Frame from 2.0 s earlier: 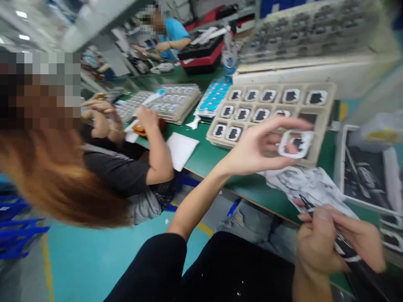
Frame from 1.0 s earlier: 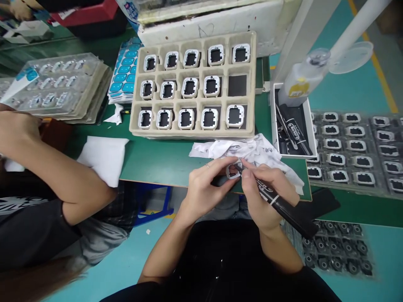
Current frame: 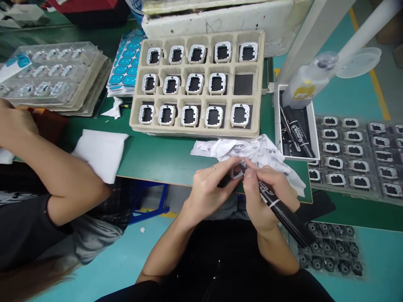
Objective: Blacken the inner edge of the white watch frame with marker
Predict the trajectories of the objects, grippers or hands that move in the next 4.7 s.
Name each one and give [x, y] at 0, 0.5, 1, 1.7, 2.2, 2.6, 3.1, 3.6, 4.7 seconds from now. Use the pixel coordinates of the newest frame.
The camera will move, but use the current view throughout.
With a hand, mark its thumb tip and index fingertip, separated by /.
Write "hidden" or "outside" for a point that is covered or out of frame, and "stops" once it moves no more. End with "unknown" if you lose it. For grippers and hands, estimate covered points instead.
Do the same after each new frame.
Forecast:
black marker: [279, 210] [281, 208] [282, 205] [288, 205] [285, 207] [287, 213] [292, 215] [294, 215] [295, 216]
left hand: [240, 174]/[242, 161] [240, 174]/[243, 162] [239, 175]/[242, 162] [242, 182]/[243, 161] [241, 182]/[244, 161] [242, 183]/[243, 162] [245, 192]/[243, 163] stops
right hand: [246, 170]/[249, 176] [246, 171]/[248, 174] [246, 171]/[250, 177] [248, 172]/[253, 181] [247, 173]/[250, 179] [245, 177]/[250, 182] [248, 183]/[258, 184] [249, 180]/[258, 182] [253, 180]/[257, 187]

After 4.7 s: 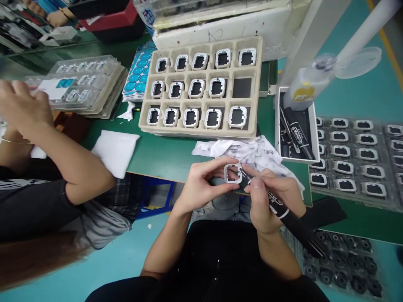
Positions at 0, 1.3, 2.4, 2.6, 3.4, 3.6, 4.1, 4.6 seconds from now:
white watch frame: [233, 174] [231, 174] [230, 176] [216, 175] [203, 158] [216, 173] [241, 184] [249, 182]
black marker: [286, 216] [281, 213] [277, 200] [277, 198] [246, 176] [256, 185] [291, 192] [303, 177]
stained white cloth: [251, 154] [251, 154] [251, 154] [251, 154] [251, 154] [251, 154] [250, 161] [249, 162]
left hand: [240, 191]/[241, 162] [241, 194]/[239, 163] [237, 191]/[238, 166] [222, 192]/[224, 158] [204, 168]/[209, 146] [214, 191]/[220, 157] [244, 212]/[247, 161] [253, 211]/[257, 160]

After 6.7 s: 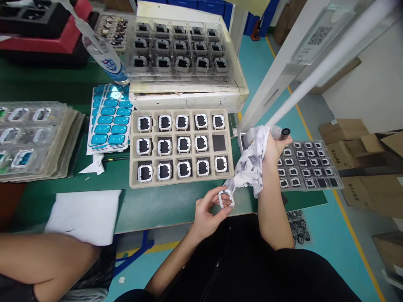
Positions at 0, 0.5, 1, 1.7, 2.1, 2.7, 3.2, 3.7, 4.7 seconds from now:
white watch frame: [226, 199] [227, 200] [227, 197] [224, 194] [230, 190] [235, 184] [233, 184] [233, 179] [230, 188]
black marker: hidden hidden [288, 147] [290, 187] [277, 183] [267, 186] [263, 186] [271, 194] [275, 194]
stained white cloth: hidden hidden [255, 164] [258, 183] [255, 182] [249, 184] [243, 185] [248, 191] [250, 191]
left hand: [231, 208]/[227, 190] [232, 209]/[228, 190] [231, 205]/[228, 188] [229, 202]/[223, 185] [239, 201]/[229, 180] [244, 194]/[236, 176] [235, 188]/[237, 177] [240, 189]/[235, 170] [241, 204]/[233, 176]

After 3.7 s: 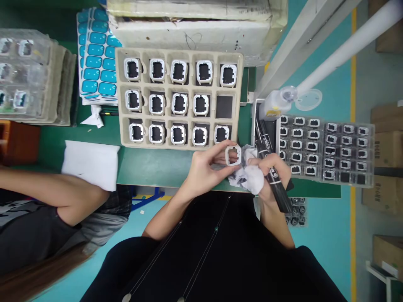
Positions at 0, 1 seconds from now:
white watch frame: [233, 155] [226, 165]
left hand: [239, 168]/[238, 146] [234, 184]/[231, 152]
right hand: [243, 168]/[264, 177] [253, 167]/[264, 172]

